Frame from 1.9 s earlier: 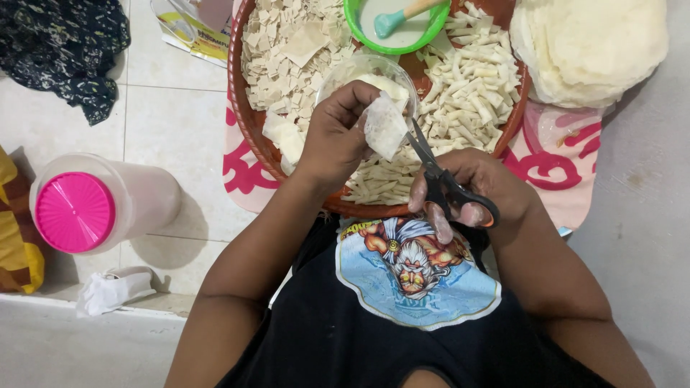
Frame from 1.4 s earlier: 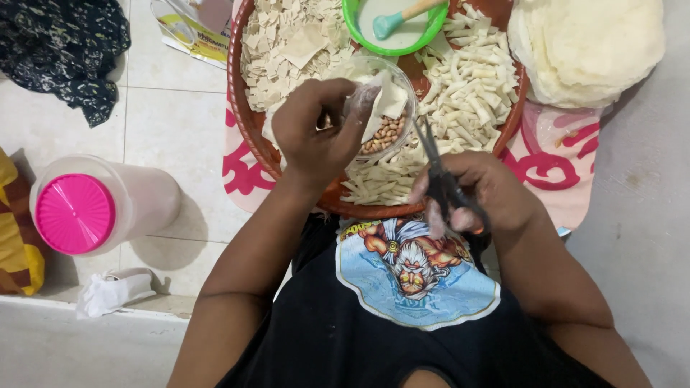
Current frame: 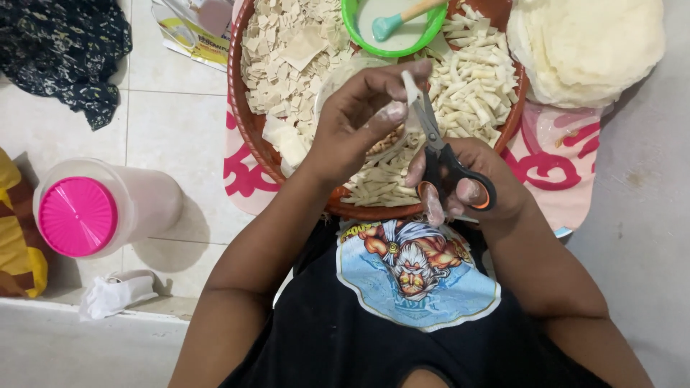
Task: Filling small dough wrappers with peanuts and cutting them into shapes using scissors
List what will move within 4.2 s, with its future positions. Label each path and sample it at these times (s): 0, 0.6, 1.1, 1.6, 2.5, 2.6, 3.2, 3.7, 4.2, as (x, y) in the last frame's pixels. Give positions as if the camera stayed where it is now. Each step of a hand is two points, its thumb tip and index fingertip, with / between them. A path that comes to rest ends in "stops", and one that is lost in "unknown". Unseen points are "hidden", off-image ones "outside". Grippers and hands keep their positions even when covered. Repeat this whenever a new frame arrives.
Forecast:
black and orange scissors: (439, 154) (449, 156) (450, 160) (447, 177) (532, 87) (550, 80) (536, 84) (529, 83) (522, 80)
small thin dough wrapper piece: (412, 99) (410, 116) (414, 122) (413, 147) hidden hidden hidden hidden hidden
left hand: (401, 120)/(399, 104) (405, 104)/(403, 82) (415, 126)/(416, 82) (413, 153)/(418, 87) (304, 104)/(306, 89) (294, 125)/(300, 106) (296, 140)/(299, 132) (283, 124)/(288, 105) (279, 109)/(281, 93)
right hand: (464, 189)/(414, 177) (475, 193)/(427, 181) (476, 195)/(429, 185) (476, 217)/(431, 202) (498, 108)/(500, 88) (521, 93)/(520, 76) (506, 97)/(508, 83) (500, 97)/(501, 83) (489, 95)/(491, 78)

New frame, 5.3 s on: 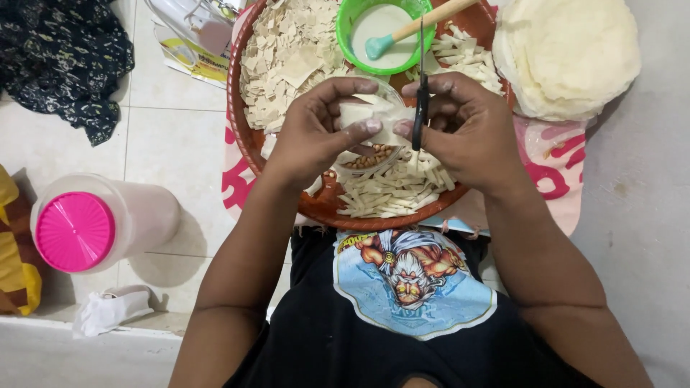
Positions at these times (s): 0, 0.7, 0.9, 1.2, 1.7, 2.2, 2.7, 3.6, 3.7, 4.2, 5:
black and orange scissors: (423, 86) (402, 161) (403, 161) (408, 156) (405, 160) stops
folded translucent dough wrapper strip: (374, 119) (381, 88) (383, 88) (387, 94) (388, 90) (389, 102) (391, 109) (389, 112) (389, 112) (387, 114) (387, 124)
left hand: (371, 130)/(372, 89) (358, 94)/(363, 73) (358, 92)/(364, 76) (369, 110)/(369, 71) (366, 104)/(364, 65) (371, 109)/(369, 70) (375, 113)/(373, 75) (375, 117)/(368, 77) (375, 117)/(368, 77) (379, 120)/(365, 61) (383, 132)/(376, 69)
right hand: (403, 132)/(411, 95) (397, 200)/(390, 176) (398, 199)/(390, 174) (403, 194)/(394, 168) (401, 199)/(392, 173) (407, 207)/(393, 176) (406, 205)/(394, 178) (402, 207)/(390, 178) (402, 208)/(390, 177) (396, 204)/(389, 177) (399, 198)/(390, 174)

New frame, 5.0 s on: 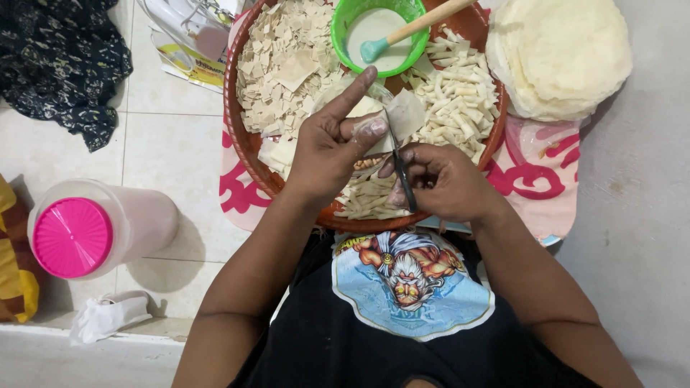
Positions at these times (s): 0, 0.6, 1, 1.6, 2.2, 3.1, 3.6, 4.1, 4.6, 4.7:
black and orange scissors: (398, 161) (420, 124) (420, 106) (433, 100) (458, 99) (473, 80) (487, 83) (412, 181) stops
folded translucent dough wrapper strip: (383, 127) (348, 118) (375, 134) (387, 146) (399, 123) (398, 125) (378, 115) (381, 114) (387, 124) (384, 126)
left hand: (379, 135)/(371, 73) (332, 105)/(345, 79) (365, 125)/(382, 89) (373, 133)/(400, 104) (384, 126)/(374, 112) (386, 142)/(386, 105) (365, 117)/(380, 95) (357, 123)/(376, 88) (367, 133)/(387, 94) (366, 136)/(387, 95)
right hand: (396, 201)/(387, 177) (403, 157)/(400, 135) (400, 150)/(404, 117) (410, 140)/(415, 114) (412, 121)/(439, 98) (437, 114)/(455, 82) (454, 115)/(468, 85) (418, 226)/(402, 196) (415, 221)/(397, 196) (414, 222)/(397, 194)

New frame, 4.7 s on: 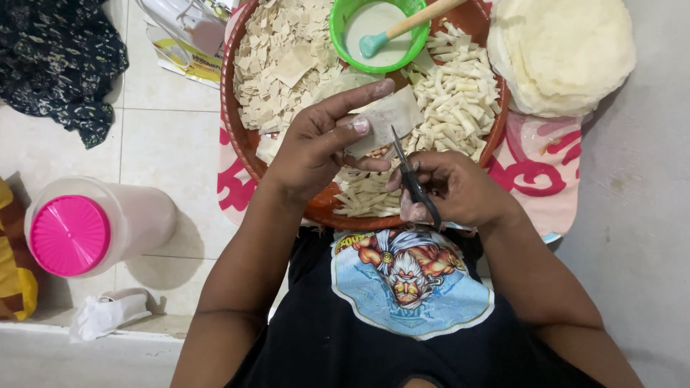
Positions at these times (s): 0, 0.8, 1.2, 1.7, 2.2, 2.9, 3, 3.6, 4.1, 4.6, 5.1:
black and orange scissors: (409, 174) (403, 171) (403, 172) (393, 166) (434, 138) (437, 141) (436, 142) (413, 156) (421, 119) (395, 139) (404, 153)
folded translucent dough wrapper strip: (383, 121) (384, 127) (382, 142) (376, 142) hidden hidden hidden hidden hidden hidden hidden
long dough wrapper strip: hidden hidden hidden hidden hidden (292, 159) (294, 160) (322, 119) (383, 127) (376, 120) (363, 87)
left hand: (364, 130)/(385, 89) (366, 137)/(387, 90) (365, 144)/(392, 110) (362, 143)/(384, 114) (320, 142)/(335, 72) (280, 172)/(287, 145) (276, 168)/(282, 144) (302, 126)/(312, 117) (360, 130)/(369, 119) (377, 126)/(386, 111) (332, 89)/(356, 64)
right hand: (413, 217)/(396, 189) (405, 217)/(394, 187) (412, 217)/(393, 192) (393, 207)/(388, 189) (427, 179)/(418, 156) (421, 175)/(420, 154) (419, 176)/(419, 155) (398, 192)/(397, 164) (396, 143)/(416, 111) (388, 154)/(401, 124) (389, 188)/(386, 157)

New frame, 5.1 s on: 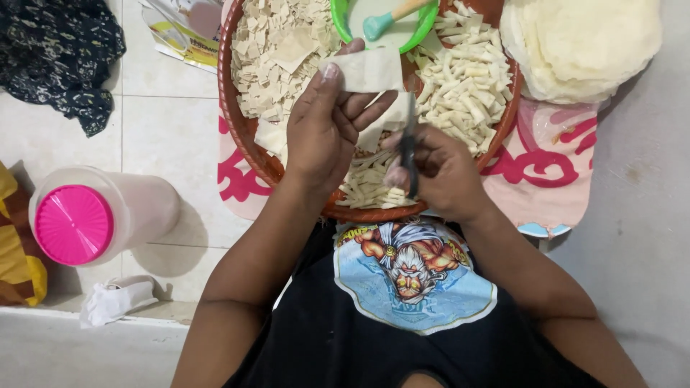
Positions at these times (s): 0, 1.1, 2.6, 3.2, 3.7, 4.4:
black and orange scissors: (409, 142) (388, 137) (372, 154) (401, 150) (404, 151) (418, 153)
long dough wrapper strip: (364, 71) (372, 77) (343, 90) (346, 88) (346, 88) (362, 103)
left hand: (332, 74)/(357, 46) (348, 83)/(375, 50) (351, 90)/(348, 80) (351, 90)/(357, 88) (354, 90)/(360, 84) (388, 114)/(378, 87)
right hand: (392, 179)/(389, 146) (379, 181)/(377, 154) (370, 190)/(370, 175) (408, 185)/(383, 171) (410, 187)/(385, 174) (440, 193)/(397, 179)

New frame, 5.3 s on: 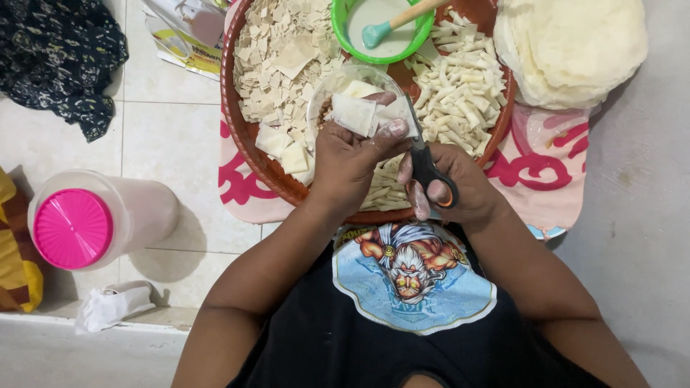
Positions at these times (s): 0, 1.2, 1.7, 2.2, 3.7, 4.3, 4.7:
black and orange scissors: (420, 152) hidden hidden hidden (437, 82) (455, 71) (413, 137)
wide dough wrapper piece: hidden (289, 152) (273, 138) (273, 136) (388, 113) (379, 86) (355, 59)
left hand: (398, 131)/(389, 103) (276, 163)/(279, 146) (257, 152)/(265, 127) (258, 145)/(265, 124) (401, 147)/(399, 72) (374, 93)/(370, 78) (341, 68)/(353, 61)
right hand: (434, 190)/(402, 178) outside unknown

